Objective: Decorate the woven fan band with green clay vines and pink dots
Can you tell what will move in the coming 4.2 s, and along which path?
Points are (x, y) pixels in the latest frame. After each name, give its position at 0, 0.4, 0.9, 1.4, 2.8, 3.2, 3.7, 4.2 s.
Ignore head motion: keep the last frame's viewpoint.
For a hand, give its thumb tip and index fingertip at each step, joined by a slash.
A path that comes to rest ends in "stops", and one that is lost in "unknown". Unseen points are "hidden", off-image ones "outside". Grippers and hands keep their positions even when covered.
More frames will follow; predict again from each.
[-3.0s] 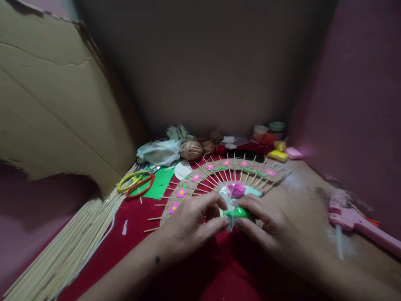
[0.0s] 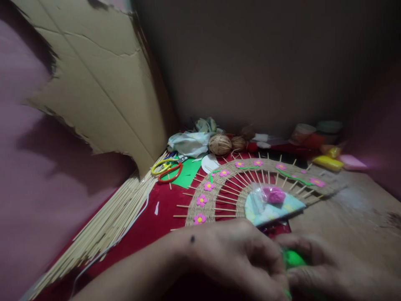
green clay lump in clear plastic bag: (293, 260) (285, 254) (295, 267) stops
thin green clay strand: hidden hidden (286, 233) (284, 222) hidden hidden (335, 248) hidden
left hand: (287, 298)/(274, 291) (281, 243)/(291, 246) (281, 235)/(293, 237) (273, 230)/(282, 224) (304, 293)/(304, 288) (302, 262)/(313, 264) (321, 241)/(329, 245) (327, 252)/(331, 252)
right hand: (288, 277)/(275, 269) (264, 268)/(257, 258) (284, 220)/(276, 244) (288, 226)/(286, 223) unknown

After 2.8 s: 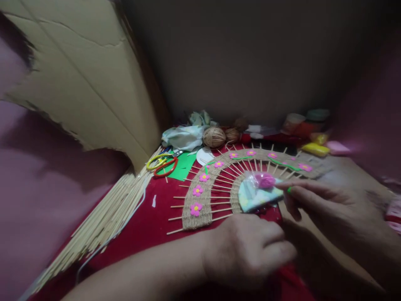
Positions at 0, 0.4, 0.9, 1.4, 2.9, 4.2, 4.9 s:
thin green clay strand: hidden hidden (315, 222) hidden hidden (309, 225) (313, 236)
left hand: (285, 260)/(287, 257) (284, 234)/(293, 235) (300, 215)/(308, 218) (307, 225)/(311, 225) outside/(322, 228) (351, 295)/(308, 217) (351, 296)/(308, 220)

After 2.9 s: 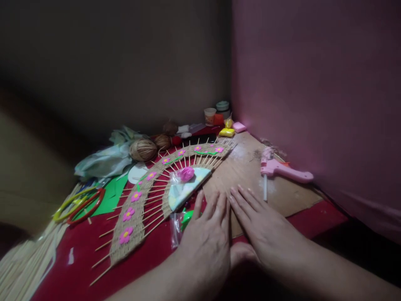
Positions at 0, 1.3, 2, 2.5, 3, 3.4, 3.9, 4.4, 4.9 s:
thin green clay strand: hidden (224, 197) (225, 205) (227, 199) (230, 194) (231, 189) (229, 188) (224, 190) (228, 192)
left hand: (253, 240)/(231, 195) (247, 233)/(224, 191) (242, 235)/(223, 193) (235, 224)/(219, 187) (232, 214)/(219, 183) (249, 236)/(228, 188) (265, 248)/(237, 195) (260, 241)/(232, 192) (253, 247)/(229, 196)
right hand: (228, 239)/(227, 194) (219, 223)/(221, 187) (221, 236)/(224, 195) (215, 245)/(220, 193) (214, 245)/(216, 194) (230, 227)/(230, 183) (232, 219)/(228, 188) (229, 218)/(230, 185) (229, 219)/(234, 182)

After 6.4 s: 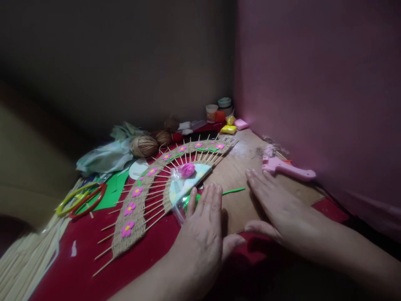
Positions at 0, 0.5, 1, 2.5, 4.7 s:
thin green clay strand: (231, 191) (226, 199) (224, 193) (229, 199) (225, 207)
left hand: (244, 238)/(225, 189) (237, 231)/(221, 189) (238, 231)/(221, 188) (244, 253)/(224, 199) (230, 237)/(213, 193)
right hand: (243, 222)/(246, 178) (230, 238)/(233, 194) (228, 233)/(233, 191) (237, 227)/(238, 186) (253, 209)/(241, 179)

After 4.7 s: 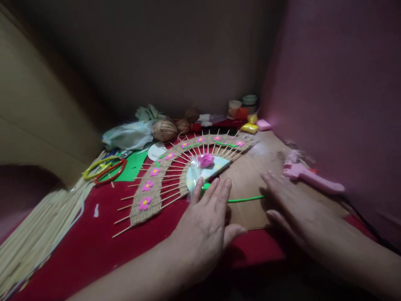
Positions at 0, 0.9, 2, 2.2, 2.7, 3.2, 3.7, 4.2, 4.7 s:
thin green clay strand: (243, 200) (250, 193) (249, 193) (245, 194) (239, 198) (255, 193) (251, 192) (250, 194) (248, 195)
left hand: (246, 229)/(232, 185) (256, 237)/(241, 188) (262, 246)/(250, 189) (267, 258)/(252, 196) (266, 262)/(253, 205) (262, 240)/(249, 192) (275, 251)/(255, 199) (263, 240)/(252, 193) (230, 203)/(236, 188)
right hand: (271, 209)/(267, 176) (268, 211)/(273, 171) (246, 225)/(252, 181) (237, 234)/(237, 195) (239, 231)/(236, 197) (263, 217)/(264, 176) (255, 225)/(263, 182) (248, 234)/(250, 194) (265, 218)/(263, 185)

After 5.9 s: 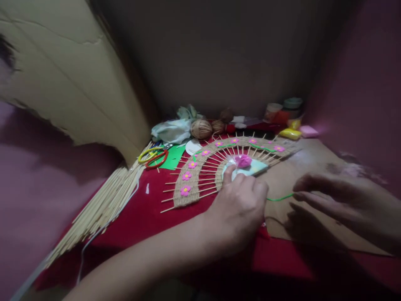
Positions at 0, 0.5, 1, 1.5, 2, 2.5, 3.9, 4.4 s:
thin green clay strand: (278, 199) (198, 170) (196, 177) stops
left hand: (256, 195)/(260, 198) (193, 177)/(199, 174) (191, 184)/(195, 178) (193, 188)/(198, 183) (194, 188)/(198, 189) stops
right hand: (299, 188)/(297, 193) (213, 163)/(208, 166) (200, 164)/(195, 166) (198, 164)/(195, 166) stops

